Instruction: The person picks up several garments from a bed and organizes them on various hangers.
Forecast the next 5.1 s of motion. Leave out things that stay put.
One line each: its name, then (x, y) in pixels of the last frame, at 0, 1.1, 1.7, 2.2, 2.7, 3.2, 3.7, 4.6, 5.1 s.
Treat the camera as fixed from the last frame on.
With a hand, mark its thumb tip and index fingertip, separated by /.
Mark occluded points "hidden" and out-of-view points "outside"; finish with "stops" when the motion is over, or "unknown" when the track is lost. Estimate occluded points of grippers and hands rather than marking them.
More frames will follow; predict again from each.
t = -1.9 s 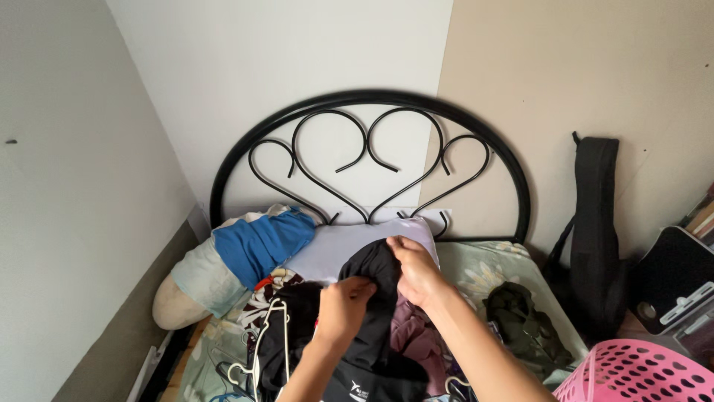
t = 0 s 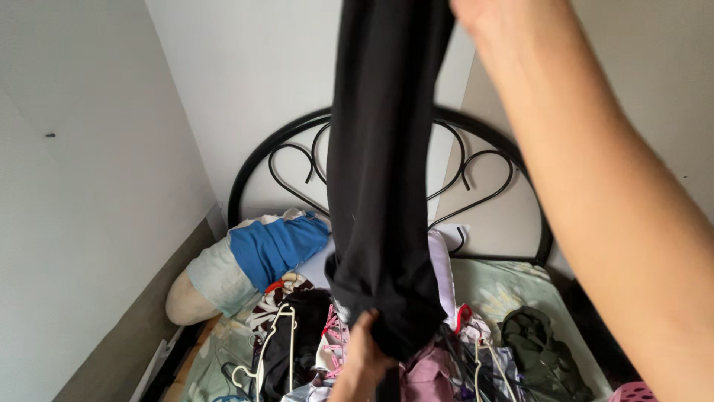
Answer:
black leggings: (385, 190) (364, 286) (377, 278) (367, 299) (366, 312) (359, 316) (370, 305) (369, 289) (362, 310)
left hand: (373, 307)/(388, 307) (307, 258)/(314, 256) (328, 257)/(331, 258) (344, 278)/(354, 259) (343, 281)/(344, 276) (327, 283)/(324, 278) (355, 286)/(357, 274) (373, 287)/(348, 276) (349, 288)/(363, 288)
right hand: outside (397, 225)/(407, 238) (398, 223)/(395, 221) (389, 257)/(379, 243) (376, 288)/(380, 269) (363, 292)/(361, 279) (391, 266)/(387, 245) (377, 265)/(373, 260) (394, 291)/(367, 261)

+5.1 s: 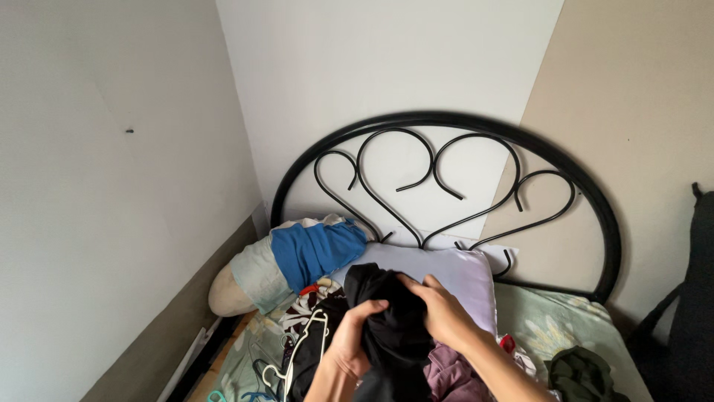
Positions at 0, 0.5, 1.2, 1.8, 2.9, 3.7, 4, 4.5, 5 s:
black leggings: (393, 329) (395, 329) (378, 304) (382, 331) (356, 339) (365, 296) (375, 303) (371, 329) (367, 326)
left hand: (381, 305)/(396, 305) (407, 322)/(409, 304) (311, 287)/(327, 294) (404, 285)/(404, 286) (353, 309)/(346, 306) (347, 251)/(357, 253) (368, 309)/(362, 297) (370, 311)/(362, 308) (343, 287)/(347, 297)
right hand: (428, 311)/(401, 275) (408, 330)/(405, 328) (507, 258)/(498, 250) (401, 301)/(403, 281) (486, 260)/(480, 266) (413, 310)/(405, 286) (417, 271)/(409, 272) (397, 328)/(382, 296) (405, 279)/(398, 281)

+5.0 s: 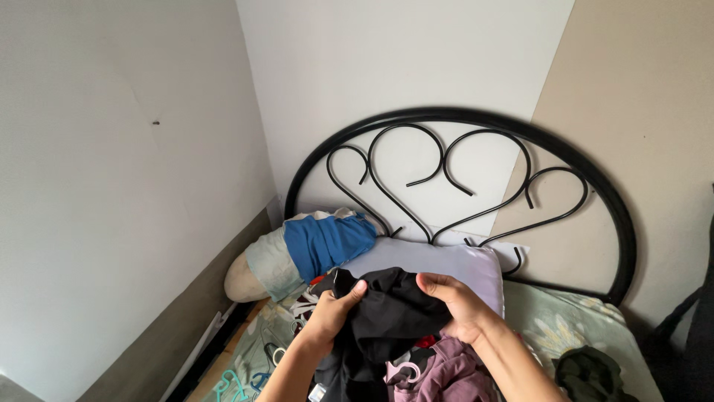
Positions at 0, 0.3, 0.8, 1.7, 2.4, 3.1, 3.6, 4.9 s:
black leggings: (382, 322) (367, 319) (377, 333) (378, 304) (423, 319) (398, 307) (426, 252) (404, 315)
left hand: (360, 282)/(363, 293) (386, 300)/(373, 303) (382, 289)/(382, 295) (386, 257)/(398, 268) (361, 236)/(375, 247) (370, 230)/(363, 224) (289, 158)/(291, 148) (399, 248)/(428, 220)
right hand: (421, 277)/(414, 280) (408, 275)/(406, 286) (400, 297)/(401, 282) (392, 332)/(400, 305) (423, 272)/(414, 250) (462, 324)/(467, 314) (583, 181)/(580, 160) (437, 234)/(437, 209)

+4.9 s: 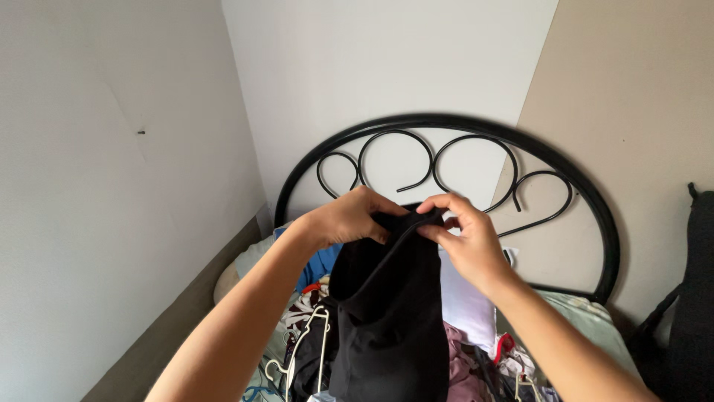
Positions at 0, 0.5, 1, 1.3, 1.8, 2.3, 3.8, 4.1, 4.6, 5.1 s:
black leggings: (390, 313) (407, 297) (406, 282) (398, 294) (403, 275) (414, 248) (395, 188) (401, 186) (428, 219) (428, 273)
left hand: (384, 249)/(411, 221) (338, 251)/(350, 251) (359, 257)/(369, 223) (369, 238)/(370, 239) (335, 339)/(342, 363) (368, 356)/(383, 352) (380, 367)/(394, 367) (381, 349)/(395, 348) (362, 357)/(374, 353) (359, 294)/(366, 273)
right hand: (420, 234)/(419, 209) (433, 221)/(431, 214) (474, 181)/(456, 179) (443, 232)/(419, 239) (511, 199)/(441, 199) (549, 153)/(469, 158) (483, 48)/(421, 73) (528, 4)/(444, 37) (549, 77)/(487, 98) (484, 172)/(444, 200)

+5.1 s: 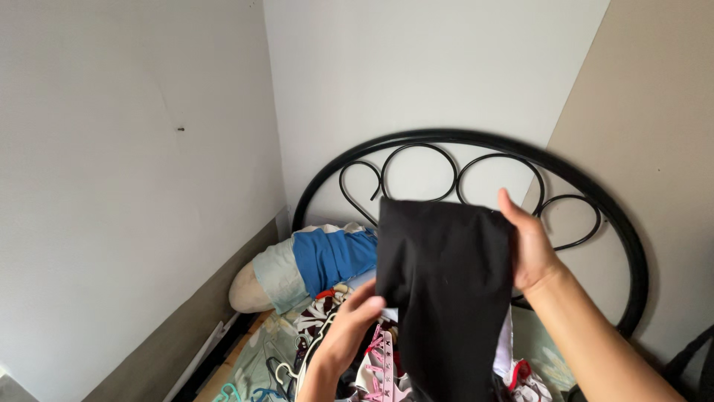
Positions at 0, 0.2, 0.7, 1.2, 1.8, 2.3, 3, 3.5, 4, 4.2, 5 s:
black leggings: (448, 290) (463, 288) (442, 268) (406, 279) (399, 319) (405, 307) (392, 309) (359, 319) outside outside outside
left hand: (375, 307)/(382, 285) (407, 283)/(399, 270) (395, 230)/(403, 228) (351, 211)/(363, 211) (346, 244)/(369, 251) (356, 262)/(387, 268) (368, 267)/(363, 256) (302, 256)/(295, 250) (163, 327)/(171, 321) outside outside
right hand: (512, 190)/(468, 216) (514, 187)/(470, 219) (533, 175)/(477, 199) (477, 192)/(444, 201) (427, 243)/(417, 248) (423, 280)/(412, 264) (424, 270)/(416, 257) (387, 238)/(404, 233) (221, 357)/(220, 348) (164, 348)/(185, 344) outside

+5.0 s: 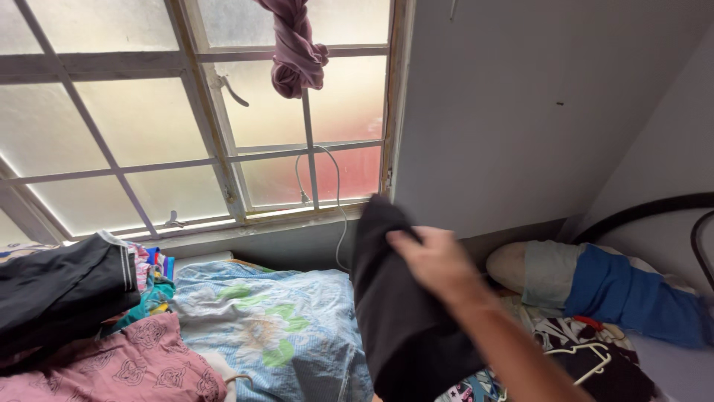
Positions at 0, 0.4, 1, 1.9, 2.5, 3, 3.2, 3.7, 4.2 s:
black leggings: (407, 307) (383, 258) (58, 322) outside outside outside outside outside hidden
left hand: (390, 265)/(405, 267) (331, 221)/(351, 217) (16, 281)/(19, 241) outside outside outside outside outside (317, 290)/(330, 253)
right hand: (393, 236)/(400, 241) (413, 225)/(402, 236) (153, 313)/(149, 311) (20, 280)/(25, 268) outside outside outside outside (328, 316)/(351, 277)

